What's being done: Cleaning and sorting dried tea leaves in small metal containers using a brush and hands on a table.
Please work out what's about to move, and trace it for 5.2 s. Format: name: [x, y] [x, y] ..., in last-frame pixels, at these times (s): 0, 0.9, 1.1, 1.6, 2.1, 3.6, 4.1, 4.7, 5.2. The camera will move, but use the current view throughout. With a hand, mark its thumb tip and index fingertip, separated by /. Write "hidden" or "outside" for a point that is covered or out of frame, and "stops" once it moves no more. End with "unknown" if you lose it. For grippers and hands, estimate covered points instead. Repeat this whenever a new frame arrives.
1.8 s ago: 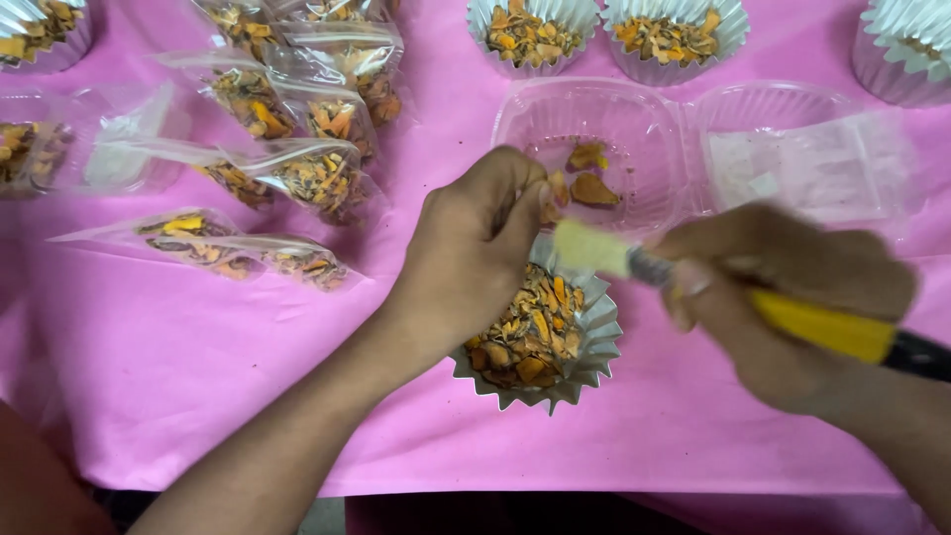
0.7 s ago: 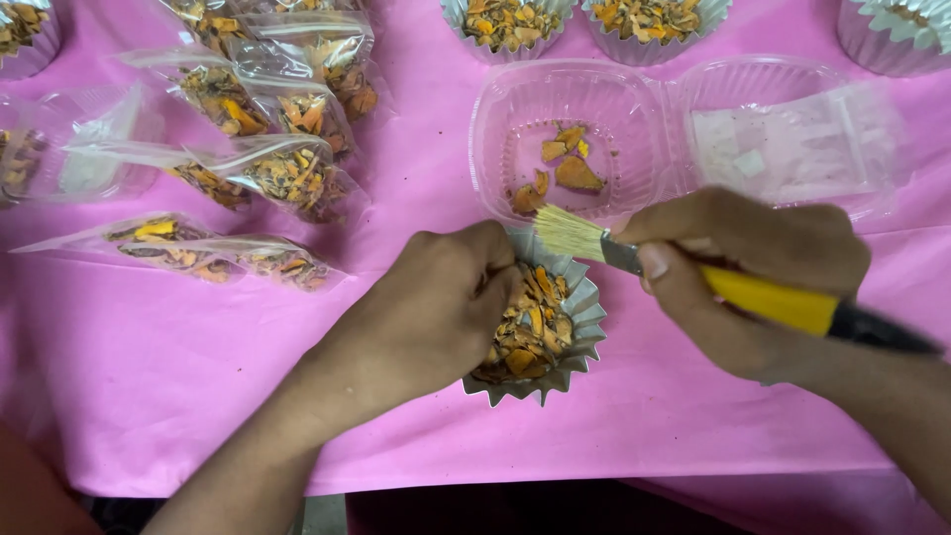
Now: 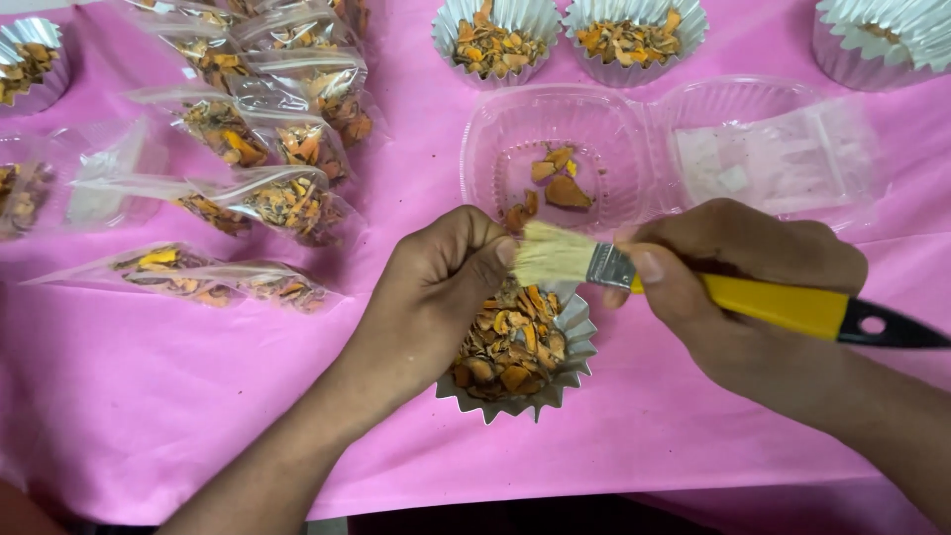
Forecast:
yellow-handled paintbrush: [728, 293] [724, 251] [629, 271] [609, 291] [776, 263] [617, 301] [632, 298] [722, 275] [725, 310]
dried orange-brown piece: [521, 277] [538, 267] [554, 266] [547, 271] [528, 204] hidden hidden hidden hidden
dried orange-brown piece: hidden hidden hidden hidden hidden hidden [549, 288] [513, 238] hidden
left hand: [510, 246]/[504, 278] [530, 254]/[520, 280] [542, 257]/[529, 281] [537, 275]/[552, 278] [510, 227]/[504, 249] [511, 315]/[527, 292] [542, 296]/[547, 327] [494, 235]/[519, 266] [522, 256]/[505, 270]
right hand: [639, 249]/[631, 259] [657, 214]/[650, 200] [560, 285]/[571, 256] [591, 277]/[573, 267] [692, 244]/[671, 208] [564, 309]/[546, 284] [574, 284]/[561, 258] [628, 260]/[613, 225] [634, 270]/[608, 265]

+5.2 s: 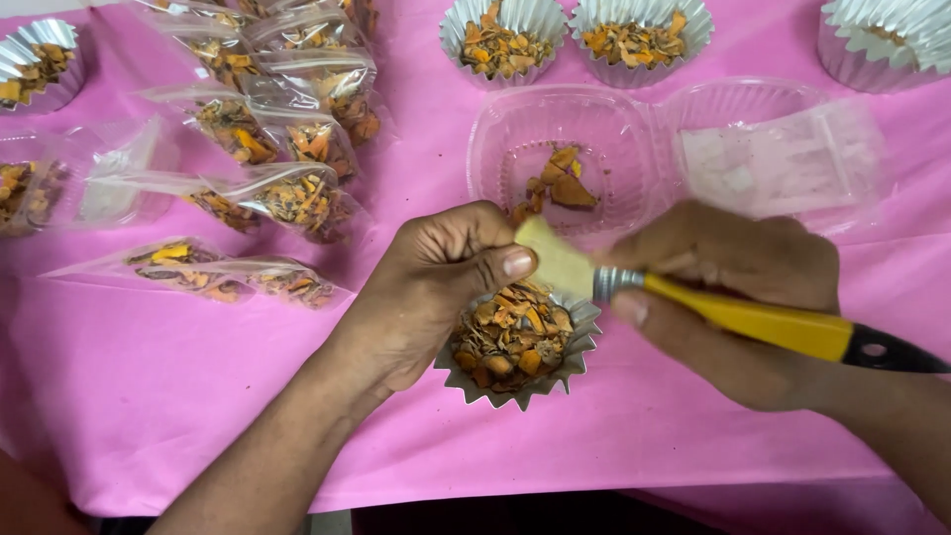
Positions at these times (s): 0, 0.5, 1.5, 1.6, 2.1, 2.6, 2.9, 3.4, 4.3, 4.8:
yellow-handled paintbrush: [728, 312] [742, 265] [716, 269] [734, 260] [721, 322] [756, 270] [770, 270] [648, 297] [696, 297] [674, 303]
dried orange-brown piece: hidden hidden hidden [521, 285] [509, 252] [505, 240] [508, 240] [559, 270] [570, 302] [559, 286]
left hand: [526, 258]/[510, 272] [528, 191]/[509, 218] [502, 330]/[484, 353] [520, 289]/[487, 311] [506, 245]/[492, 268] [496, 234]/[504, 240] [495, 238]/[503, 249] [538, 256]/[559, 269] [544, 296]/[540, 324] [529, 277]/[521, 308]
right hand: [638, 271]/[612, 266] [636, 260]/[631, 233] [630, 257]/[616, 234] [655, 246]/[641, 211] [626, 283]/[608, 275] [664, 265]/[639, 238] [677, 257]/[646, 243] [573, 276]/[572, 266] [597, 308]/[599, 278] [589, 288]/[595, 277]

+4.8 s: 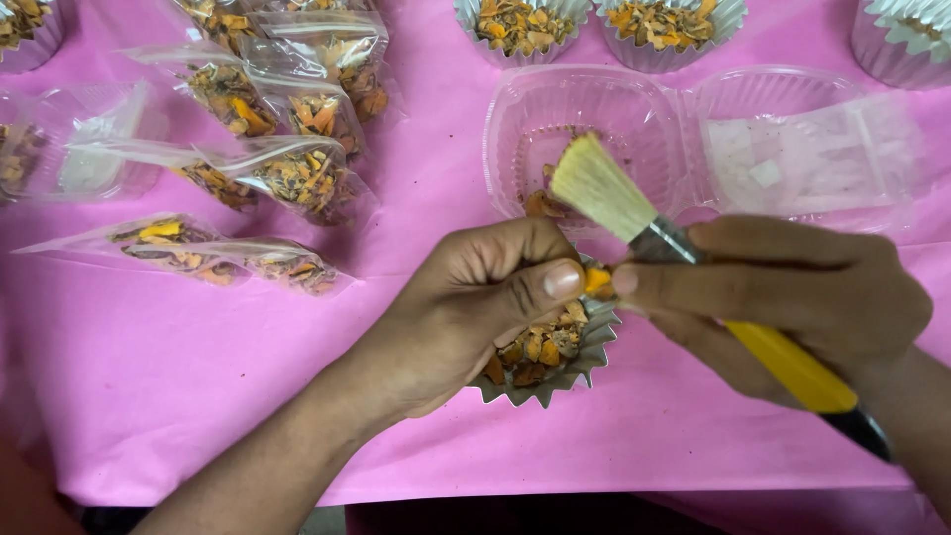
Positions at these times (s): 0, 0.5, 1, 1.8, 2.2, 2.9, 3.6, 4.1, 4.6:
yellow-handled paintbrush: [721, 305] [692, 311] [767, 319] [843, 178] [795, 209] [783, 265] [803, 263] stops
dried orange-brown piece: hidden hidden hidden hidden hidden [556, 265] [567, 226] hidden hidden
left hand: [572, 272]/[557, 304] [569, 269]/[593, 288] [552, 239]/[536, 265] [547, 144]/[526, 168] [449, 283]/[535, 274] [546, 265]/[533, 289] [552, 228]/[539, 255] [538, 207]/[547, 182] [476, 312]/[514, 319]
right hand: [624, 284]/[635, 272] [603, 298]/[611, 284] [702, 287]/[668, 290] [761, 178]/[747, 156] [713, 181]/[698, 168] [698, 237]/[676, 217] [723, 228]/[704, 209] [717, 232]/[683, 213] [712, 226]/[685, 214]

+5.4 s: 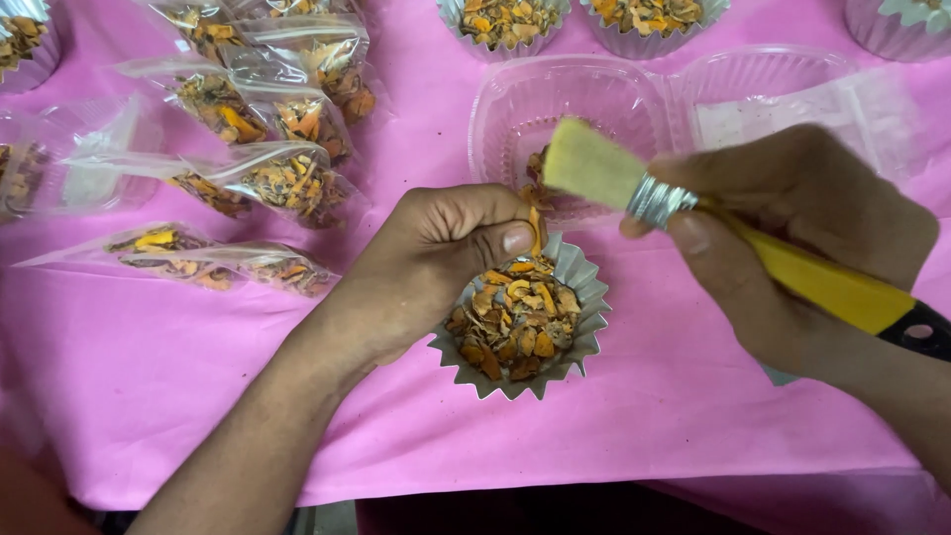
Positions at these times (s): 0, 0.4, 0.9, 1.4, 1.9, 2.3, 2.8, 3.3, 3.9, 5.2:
yellow-handled paintbrush: [765, 253] [760, 263] [754, 274] [749, 272] [767, 249] [770, 248] [745, 244] [658, 255] [778, 227] [787, 269]
thin dried orange sliver: [535, 229] [531, 228] [538, 215] [531, 184] [526, 156] [526, 156] [526, 156] hidden hidden hidden
long dried orange-brown piece: hidden hidden hidden hidden hidden hidden [558, 240] [563, 258] [536, 223] hidden
left hand: [532, 230]/[523, 265] [526, 231]/[550, 240] [536, 225]/[521, 258] [542, 137]/[516, 171] [500, 310]/[547, 302] [520, 304]/[529, 299] [550, 251]/[520, 278] [550, 241]/[557, 272] [520, 220]/[543, 251] [540, 144]/[514, 172]
right hand: [677, 216]/[654, 184] [683, 233]/[659, 201] [683, 244]/[663, 215] [652, 251]/[634, 251] [671, 209]/[649, 207] [672, 211]/[655, 206] [652, 214]/[639, 196] [577, 256]/[574, 224] [676, 215]/[715, 173] [656, 267]/[648, 242]

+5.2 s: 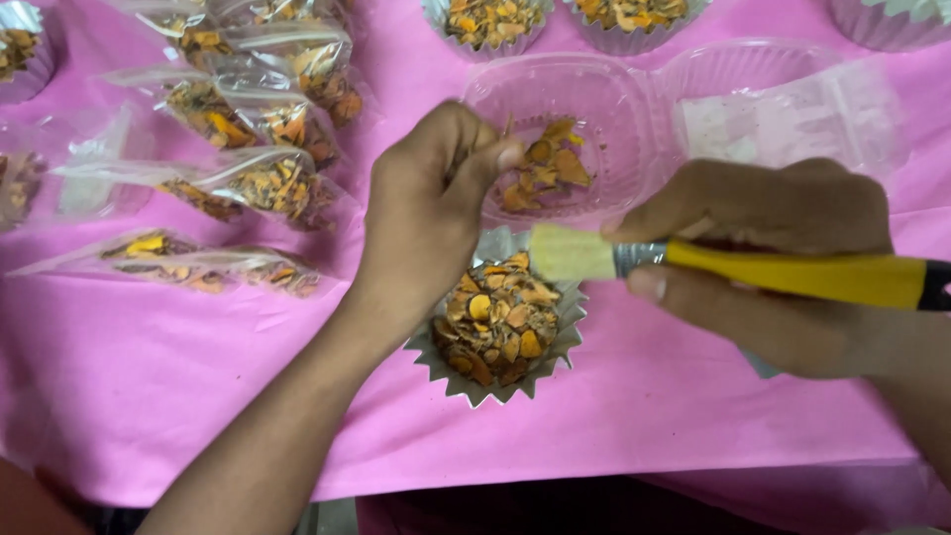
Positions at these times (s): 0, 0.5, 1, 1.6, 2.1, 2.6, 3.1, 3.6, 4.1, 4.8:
yellow-handled paintbrush: [758, 270] [719, 265] [641, 275] [651, 266] [763, 297] [809, 255] [759, 317] [762, 259] [727, 272] [775, 284]
small dried orange slice: hidden hidden [554, 289] [559, 247] [533, 237] [537, 249] [566, 193] [594, 139] stops
left hand: [520, 148]/[494, 175] [439, 302]/[480, 301] [535, 276]/[519, 302] [541, 260]/[568, 259] [532, 249]/[548, 252] [529, 249]/[500, 266] [532, 217]/[502, 242] [495, 279]/[505, 286] [501, 352]/[523, 371] [493, 235]/[530, 229]
right hand: [631, 270]/[623, 244] [612, 245]/[608, 224] [561, 268]/[553, 264] [556, 250]/[569, 255] [658, 263]/[640, 254] [680, 255]/[672, 212] [636, 291]/[624, 288] [659, 217]/[649, 210] [652, 243]/[624, 221] [661, 263]/[639, 239]

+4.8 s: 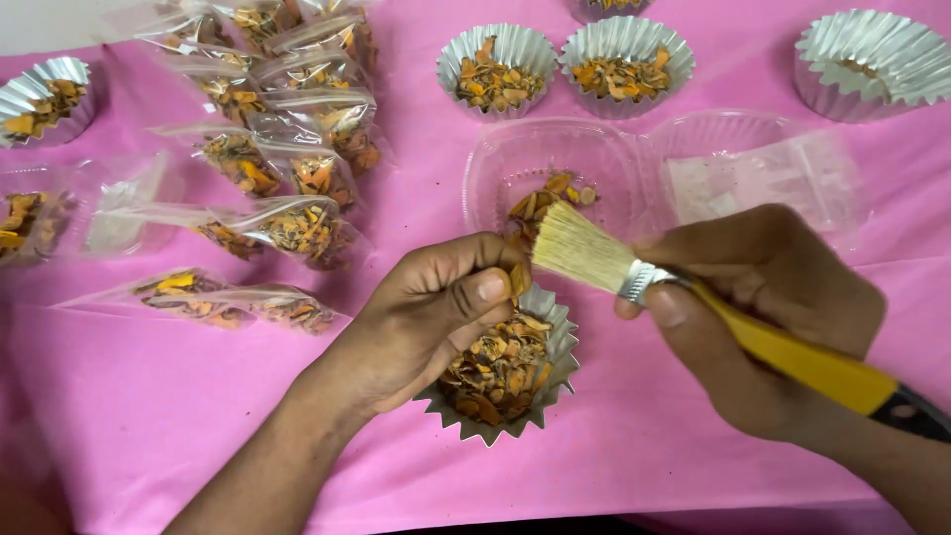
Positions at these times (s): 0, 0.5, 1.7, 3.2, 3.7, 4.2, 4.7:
yellow-handled paintbrush: [743, 330] [714, 369] [682, 326] [763, 296] [740, 265] [717, 279] [722, 343]
left hand: [500, 284]/[533, 277] [521, 281]/[498, 294] [471, 368]/[490, 365] [516, 272]/[524, 283] [488, 251]/[501, 254] [433, 357]/[480, 344] [526, 270]/[546, 262]
right hand: [647, 310]/[627, 289] [617, 319]/[592, 329] [600, 285]/[599, 277] [667, 278]/[655, 284] [658, 242]/[645, 235] [654, 259]/[641, 247] [631, 298]/[621, 292]

